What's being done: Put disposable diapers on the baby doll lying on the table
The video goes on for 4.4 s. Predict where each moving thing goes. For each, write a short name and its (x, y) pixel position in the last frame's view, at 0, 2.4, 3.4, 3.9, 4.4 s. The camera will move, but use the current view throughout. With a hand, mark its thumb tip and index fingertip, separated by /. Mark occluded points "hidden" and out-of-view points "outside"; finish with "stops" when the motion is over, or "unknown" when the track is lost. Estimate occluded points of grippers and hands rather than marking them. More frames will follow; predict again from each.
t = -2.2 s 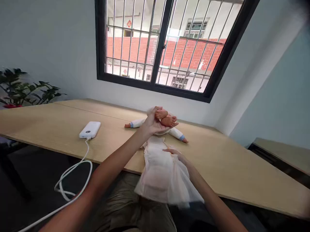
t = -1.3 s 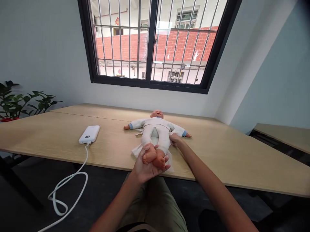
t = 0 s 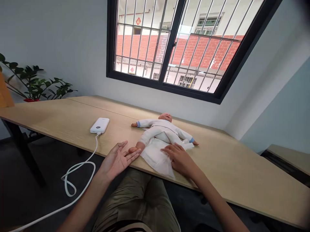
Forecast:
white disposable diaper: (159, 155) (164, 134) stops
left hand: (126, 143)/(127, 142) (176, 154)/(183, 143) (174, 127)/(172, 127) (174, 138)/(176, 132) (173, 147)/(180, 140)
right hand: (174, 159)/(161, 151) (179, 132)/(180, 133) (177, 134)/(176, 136) unknown

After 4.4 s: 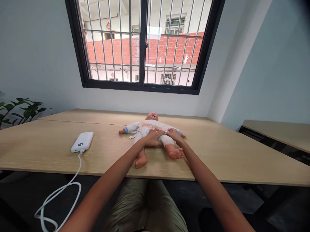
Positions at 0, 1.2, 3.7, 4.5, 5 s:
left hand: (163, 144)/(168, 136) (164, 144)/(167, 135) (143, 124)/(143, 124) (136, 135)/(133, 131) (140, 129)/(139, 124)
right hand: (164, 128)/(165, 129) (169, 125)/(172, 123) (156, 128)/(156, 123) (139, 129)/(135, 128) (138, 133)/(138, 128)

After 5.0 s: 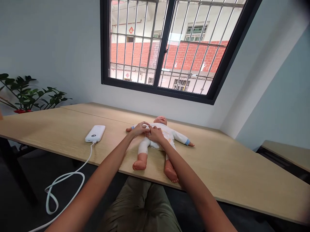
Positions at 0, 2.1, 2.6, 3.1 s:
left hand: (150, 130)/(149, 125) (154, 132)/(158, 132) (154, 129)/(158, 129) unknown
right hand: (146, 134)/(147, 129) (171, 124)/(168, 126) (173, 123)/(168, 126) (170, 123)/(165, 126)

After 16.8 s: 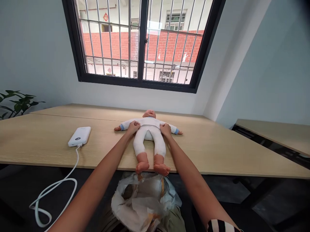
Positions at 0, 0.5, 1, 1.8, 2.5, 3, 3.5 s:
left hand: (140, 127)/(140, 125) (145, 118)/(143, 126) (149, 177)/(148, 201) (144, 180)/(144, 204) (143, 181)/(145, 203) (143, 183)/(142, 209) (145, 182)/(144, 206)

